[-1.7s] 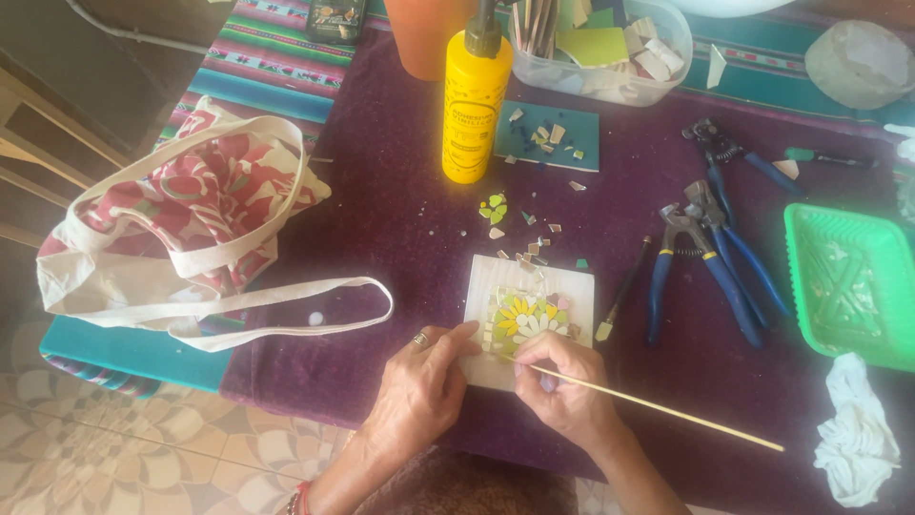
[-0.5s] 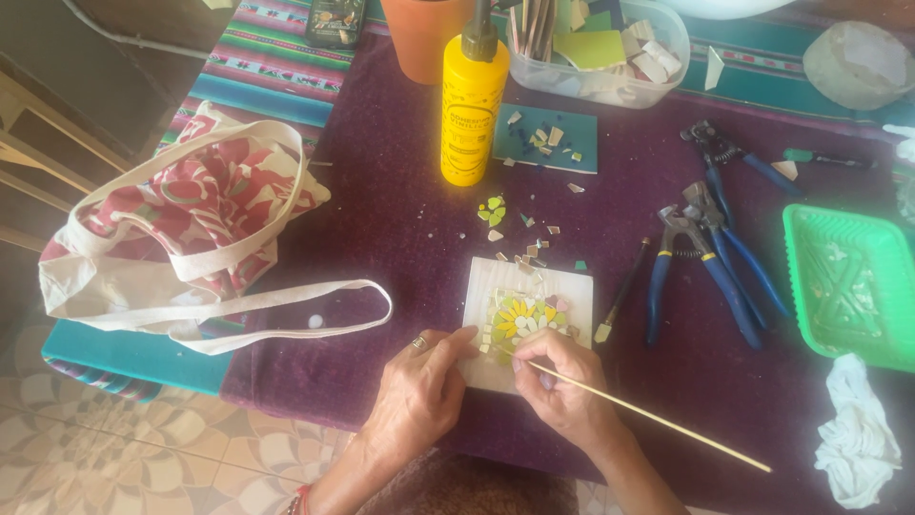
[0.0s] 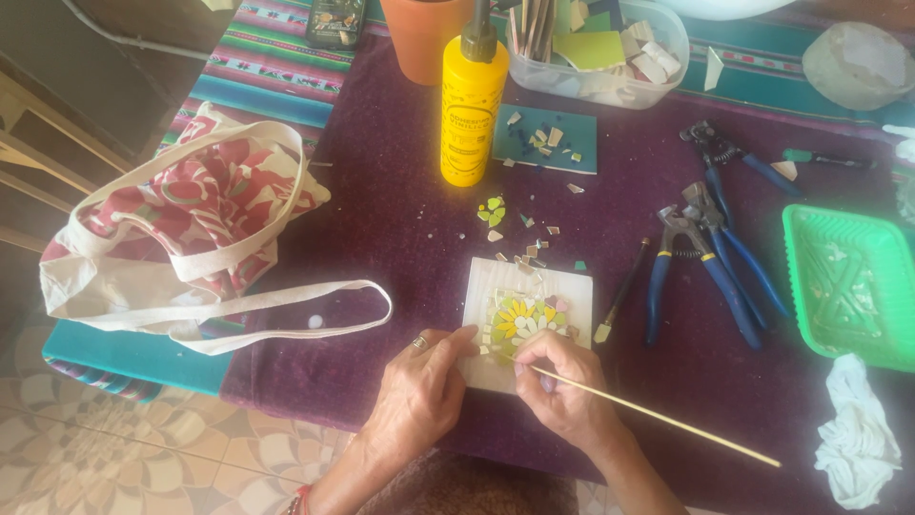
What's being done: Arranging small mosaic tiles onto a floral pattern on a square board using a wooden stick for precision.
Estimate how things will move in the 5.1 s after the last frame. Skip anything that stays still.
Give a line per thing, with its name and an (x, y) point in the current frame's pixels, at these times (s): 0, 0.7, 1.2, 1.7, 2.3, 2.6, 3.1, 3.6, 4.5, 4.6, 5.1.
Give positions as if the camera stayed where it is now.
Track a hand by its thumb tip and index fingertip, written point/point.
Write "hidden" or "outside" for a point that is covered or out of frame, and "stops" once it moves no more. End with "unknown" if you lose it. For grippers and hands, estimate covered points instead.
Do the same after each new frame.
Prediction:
long thin wooden stick: (639, 409) (640, 412) (631, 414) (628, 414) (634, 415) (632, 414) (631, 414) (632, 414) (653, 402) (651, 402) (587, 290)
left hand: (444, 362)/(468, 335) (444, 364)/(468, 337) (444, 363)/(472, 334) (443, 364)/(473, 335) (443, 365)/(474, 335) (444, 366)/(470, 334) (446, 368)/(479, 339) (445, 367)/(479, 344) (443, 348)/(478, 329) (456, 308)/(489, 289) (534, 218)/(538, 200)
right hand: (517, 367)/(524, 373) (517, 368)/(523, 378) (509, 370)/(518, 378) (507, 371)/(516, 379) (511, 371)/(520, 378) (513, 368)/(521, 375) (512, 369)/(522, 372) (514, 367)/(522, 370) (524, 350)/(522, 355) (536, 330)/(527, 328) (552, 234)/(558, 234)

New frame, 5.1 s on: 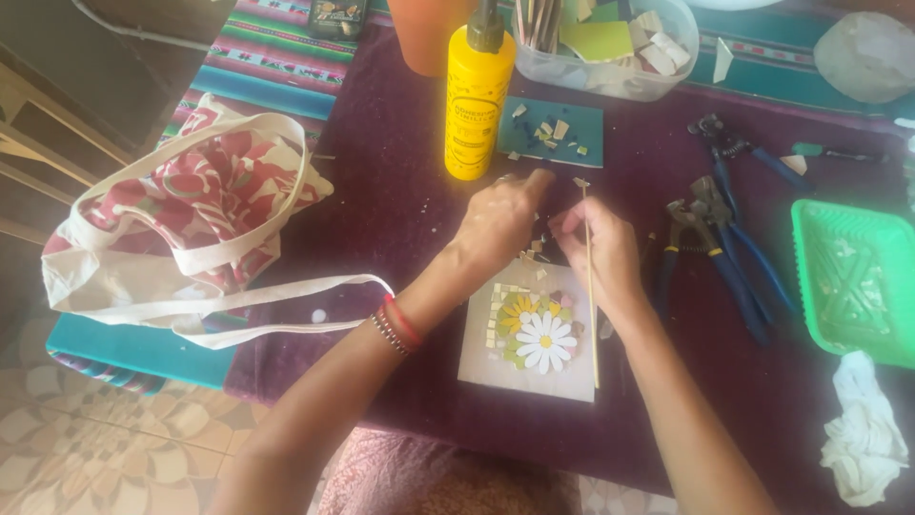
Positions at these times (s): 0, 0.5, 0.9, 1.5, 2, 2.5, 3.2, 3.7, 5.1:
long thin wooden stick: (590, 286) (580, 287) (608, 346) (578, 377) (589, 305) (590, 312) (586, 297) (632, 285) (600, 364)
small cream square mosaic tile: hidden hidden hidden hidden hidden hidden hidden (538, 237) (508, 304)
left hand: (537, 213)/(542, 194) (536, 218)/(547, 203) (532, 250)/(538, 232) (506, 307)/(506, 285) (528, 228)/(539, 223) (516, 221)/(529, 215) (503, 232)/(516, 220) (526, 236)/(539, 214) (484, 342)/(497, 337)
right hand: (555, 229)/(562, 229) (548, 234)/(554, 231) (546, 278)/(569, 289) (513, 309)/(541, 328) (558, 252)/(565, 254) (556, 266)/(549, 264) (545, 261)/(545, 257) (543, 235)/(570, 239) (516, 303)/(549, 312)

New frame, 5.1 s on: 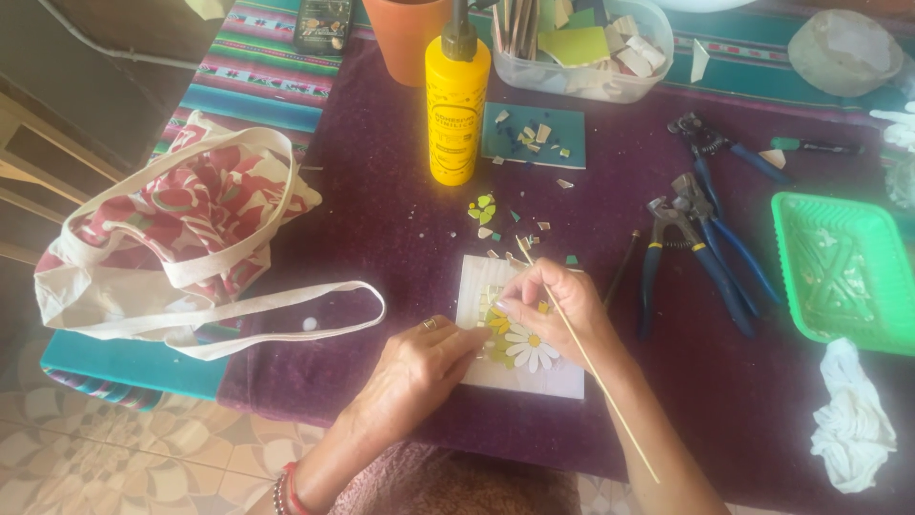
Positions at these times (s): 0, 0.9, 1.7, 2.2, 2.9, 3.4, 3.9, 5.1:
long thin wooden stick: (588, 359) (635, 367) (630, 360) (627, 352) stops
small cream square mosaic tile: (496, 305) (479, 344) (479, 354) stops
left hand: (473, 343)/(485, 337) (445, 358)/(463, 332) (439, 365)/(465, 338) (437, 369)/(468, 343) (437, 366)/(471, 345) (438, 369)/(473, 342) (432, 367)/(466, 338) (437, 369)/(475, 346)
right hand: (504, 303)/(536, 310) (515, 352)/(511, 352) (511, 354)/(510, 358) stops

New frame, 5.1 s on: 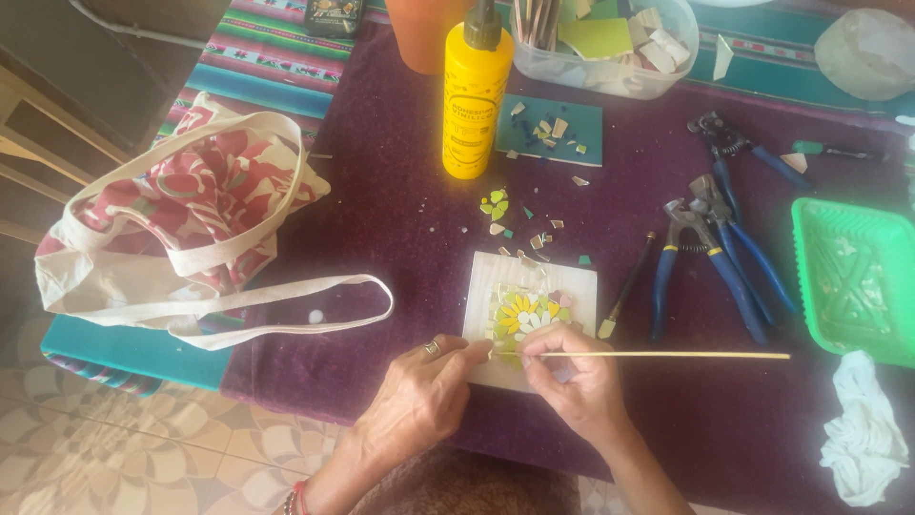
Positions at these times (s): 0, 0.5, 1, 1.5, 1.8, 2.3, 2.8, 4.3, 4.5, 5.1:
long thin wooden stick: (640, 355) (641, 354) (681, 367) (616, 341) (614, 344) (604, 357) (605, 371) (588, 412) (586, 412) (579, 403)
small cream square mosaic tile: hidden hidden hidden hidden hidden (534, 250) (513, 300) (496, 355) stops
left hand: (446, 367)/(485, 345) (443, 370)/(485, 348) (441, 351)/(481, 329) (502, 219)/(520, 221) (506, 227)/(514, 234) (508, 263)/(533, 241) (499, 315)/(519, 294) (425, 328)/(437, 300) (427, 329)/(442, 302) (429, 339)/(453, 313)
right hand: (523, 357)/(525, 361) (525, 356)/(525, 363) (571, 311)/(550, 301) (557, 272)/(551, 256) (557, 278)/(551, 262) (536, 287)/(540, 269) (512, 314)/(519, 296) (495, 358)/(516, 356) (494, 357)/(511, 358) (499, 351)/(509, 351)

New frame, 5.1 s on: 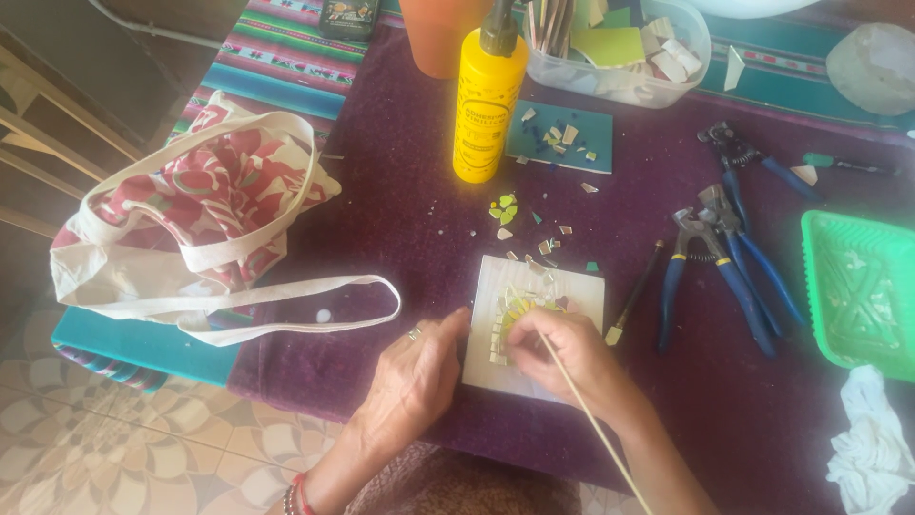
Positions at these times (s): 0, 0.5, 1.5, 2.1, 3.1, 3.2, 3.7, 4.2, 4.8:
long thin wooden stick: (586, 409) (631, 387) (648, 371) (654, 419) (658, 420) (659, 420) (703, 403) (642, 296) (577, 311)
left hand: (437, 341)/(463, 315) (456, 373)/(501, 346) (447, 362)/(479, 324) (448, 363)/(481, 331) (451, 378)/(502, 347) (449, 378)/(503, 347) (453, 377)/(503, 347) (438, 347)/(459, 316) (444, 344)/(474, 319)
right hand: (506, 355)/(517, 355) (558, 311)/(533, 285) (535, 371)/(542, 373) (533, 384)/(547, 390) (536, 387)/(549, 391) (537, 387)/(551, 391) (563, 340)/(574, 347) (594, 235)/(602, 235) (541, 257)/(511, 257)

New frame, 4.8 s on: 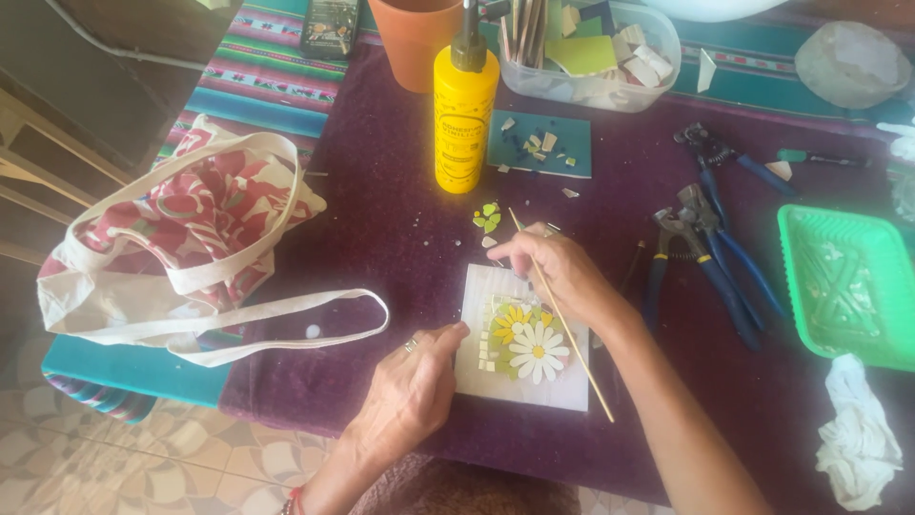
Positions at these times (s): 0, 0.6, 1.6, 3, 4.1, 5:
long thin wooden stick: (562, 316) (585, 332) (612, 342) (571, 395) (558, 400) (562, 397)
small cream mosaic tile piece: hidden (533, 267) (523, 275) (500, 349) (491, 354) (492, 353)
left hand: (431, 354)/(458, 328) (490, 267)/(525, 257) (519, 295)/(523, 263) (462, 324)/(470, 302) (463, 355)/(473, 347) (462, 357)/(478, 347)
right hand: (524, 264)/(495, 265) (538, 287)/(545, 281) (533, 276)/(562, 286) (506, 351)/(540, 353) (508, 356)/(532, 360) (514, 354)/(532, 366)

